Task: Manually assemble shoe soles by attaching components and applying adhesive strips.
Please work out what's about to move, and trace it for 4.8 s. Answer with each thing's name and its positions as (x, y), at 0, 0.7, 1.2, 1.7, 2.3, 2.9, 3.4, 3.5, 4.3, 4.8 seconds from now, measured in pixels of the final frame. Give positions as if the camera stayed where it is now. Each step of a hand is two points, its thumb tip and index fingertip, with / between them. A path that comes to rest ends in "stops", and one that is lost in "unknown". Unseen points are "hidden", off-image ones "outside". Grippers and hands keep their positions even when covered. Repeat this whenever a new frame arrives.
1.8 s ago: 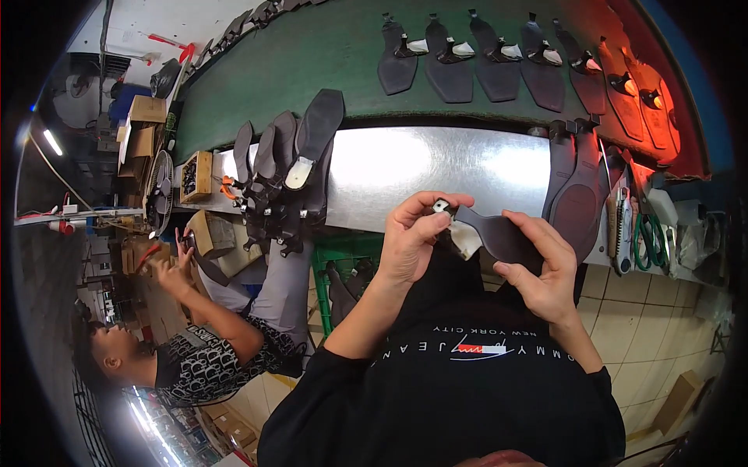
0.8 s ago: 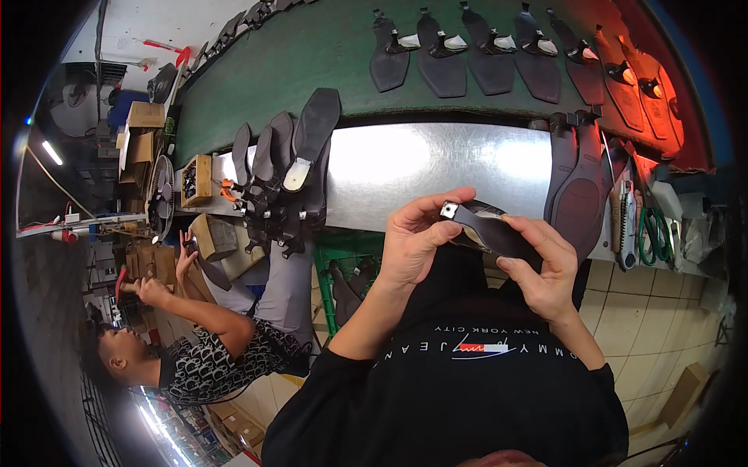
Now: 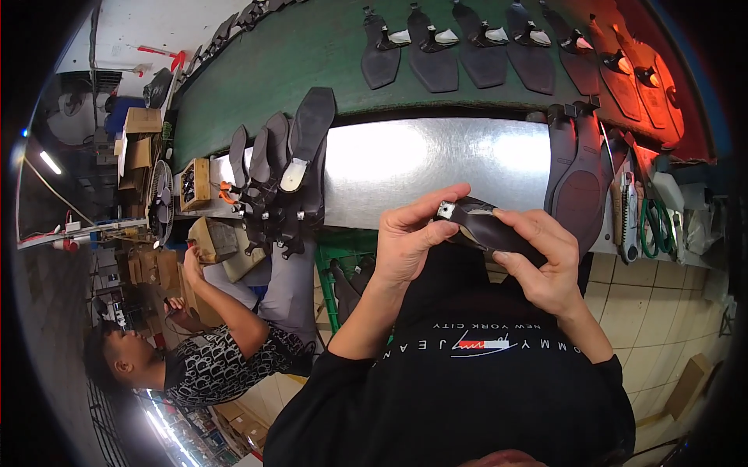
dark shoe sole: (503, 236) (502, 248) (506, 237) (499, 234) (496, 232) (493, 258) (490, 261) (488, 260) (444, 146) (497, 154)
black heel with white base: (456, 217) (468, 241) (475, 224) (469, 223) (466, 220) (457, 253) (452, 258) (452, 259) (384, 223) (445, 225)
thin metal rod tool: (608, 149) (608, 149) (608, 149) (608, 149) (608, 149) (608, 149) (608, 149) (608, 149) (608, 156) (498, 226)
left hand: (453, 228)/(456, 193) (448, 249)/(466, 226) (455, 240)/(475, 206) (461, 234)/(471, 202) (461, 230)/(471, 199) (458, 243)/(476, 226) (467, 245)/(472, 243) (469, 244)/(472, 245) (373, 205)/(389, 190) (435, 198)/(450, 197)
right hand: (503, 255)/(502, 213) (499, 263)/(497, 226) (501, 249)/(499, 214) (493, 260)/(492, 245) (489, 262)/(494, 246) (497, 256)/(509, 247) (487, 262)/(497, 248) (487, 260)/(495, 247) (610, 173)/(616, 162) (518, 247)/(502, 211)

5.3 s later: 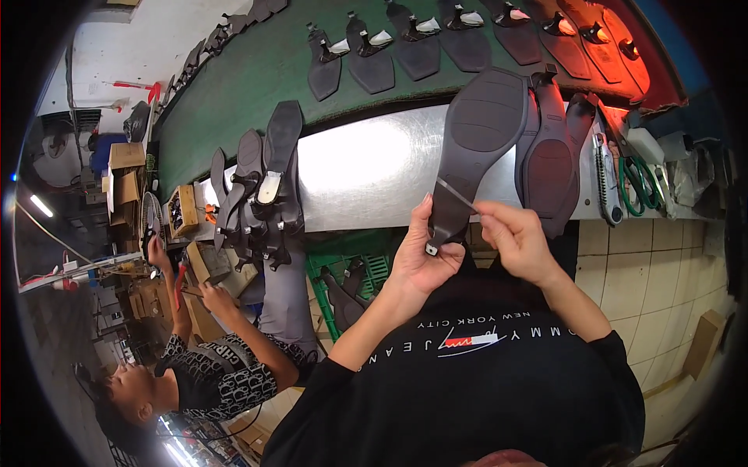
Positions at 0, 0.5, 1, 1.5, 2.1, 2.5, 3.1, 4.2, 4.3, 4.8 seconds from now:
dark shoe sole: (473, 146) (509, 182) (508, 181) (404, 108) (407, 108) (456, 149) (332, 132) hidden hidden hidden
black heel with white base: (436, 239) (429, 220) (419, 225) (421, 221) (417, 209) (443, 215) (346, 200) hidden hidden hidden
thin metal rod tool: (467, 203) (459, 224) (443, 221) (441, 217) (435, 253) (449, 194) (508, 143) (568, 120) (576, 119) (576, 119)
dark shoe sole: (324, 70) (324, 70) (324, 70) (324, 70) (324, 70) (324, 70) (324, 70) (326, 70) (330, 68) (383, 84)
black heel with white base: (332, 51) (332, 51) (332, 51) (332, 51) (332, 51) (332, 51) (332, 51) (322, 62) (327, 61) (363, 62)
left hand: (421, 195)/(439, 202) (392, 182)/(431, 199) (379, 177)/(411, 200) (395, 174)/(423, 192) (382, 171)/(417, 178) (425, 197)/(448, 196) (323, 181)/(331, 172) (321, 60)/(310, 61) (320, 65)/(310, 66) (360, 88)/(349, 73)
right hand: (486, 223)/(472, 205) (467, 231)/(455, 210) (465, 233)/(460, 223) (460, 233)/(464, 229) (447, 262)/(453, 258) (443, 228)/(437, 194) (518, 173)/(504, 143) (578, 148)/(580, 123) (582, 144)/(585, 118) (541, 139)/(518, 121)

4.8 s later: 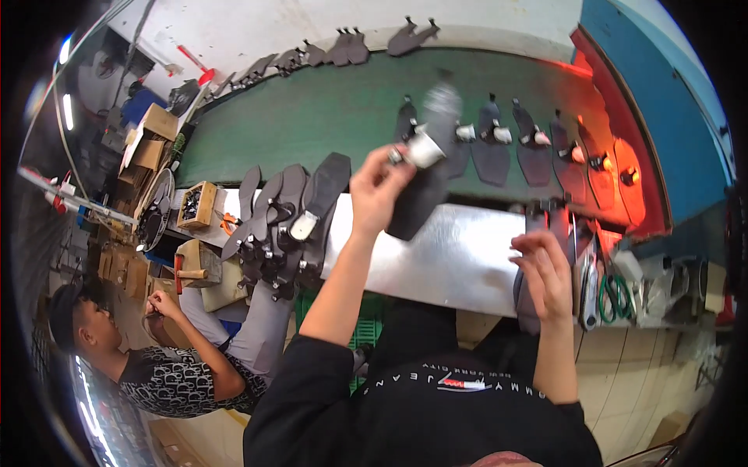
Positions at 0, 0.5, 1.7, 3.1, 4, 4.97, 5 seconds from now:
dark shoe sole: (425, 175) (496, 284) (471, 318) (471, 318) (466, 314) (477, 332) (477, 332)
black heel with white base: (417, 152) (451, 298) (436, 302) (445, 307) (444, 299) (436, 329) (436, 330)
left hand: (409, 174)/(403, 157) (437, 301)/(446, 279) (433, 312)/(440, 285) (432, 320)/(447, 291) (436, 307)/(448, 282) (437, 323)/(453, 310) (438, 324)/(454, 311)
right hand: (541, 252)/(526, 233) (491, 323)/(504, 292) (472, 332)/(472, 301) (470, 326)/(469, 296) (460, 336)/(464, 320) (470, 333)/(479, 329) (469, 333)/(479, 330)

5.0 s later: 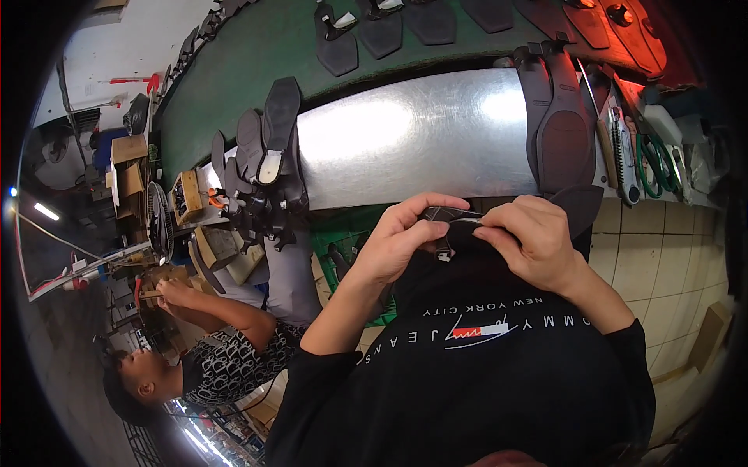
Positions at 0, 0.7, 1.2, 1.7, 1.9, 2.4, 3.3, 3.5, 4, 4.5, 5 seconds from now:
thin metal rod tool: (590, 90) (590, 90) (590, 90) (601, 115) (457, 215) (476, 184) (454, 196) (442, 208) (445, 196) (426, 260) (478, 156)
dark shoe sole: (497, 226) (485, 229) (411, 108) (441, 133) (464, 119) (471, 131) (500, 123) (517, 128) (397, 88) (424, 87) (433, 108)
black heel with white base: (442, 233) (438, 236) (361, 206) (412, 210) (433, 212) (437, 220) (427, 207) (426, 207) (428, 202) (434, 191) (446, 202)
left hand: (445, 225)/(462, 204) (454, 223)/(456, 220) (359, 185)/(365, 164) (400, 176)/(414, 177) (417, 166)/(433, 173) (425, 169)/(445, 179) (367, 161)/(418, 184) (373, 155)/(418, 187) (380, 146)/(434, 163) (390, 140)/(427, 144) (397, 150)/(443, 150)
right hand: (484, 230)/(496, 225) (477, 226)/(480, 215) (594, 96)/(596, 81) (588, 142)/(578, 109) (489, 229)/(474, 175) (495, 209)/(477, 184) (479, 216)/(469, 208) (468, 222)/(462, 214) (472, 213)/(474, 211) (461, 251)/(460, 248) (465, 176)/(470, 166)

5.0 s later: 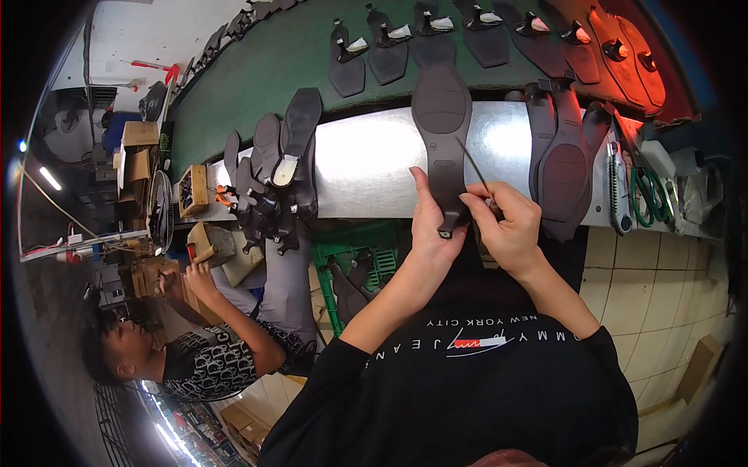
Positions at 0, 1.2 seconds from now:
thin metal rod tool: (483, 181) (561, 102)
dark shoe sole: (443, 134) (309, 145)
left hand: (408, 170)/(450, 174) (292, 90)/(274, 83)
right hand: (470, 198)/(475, 189) (575, 137)/(567, 114)

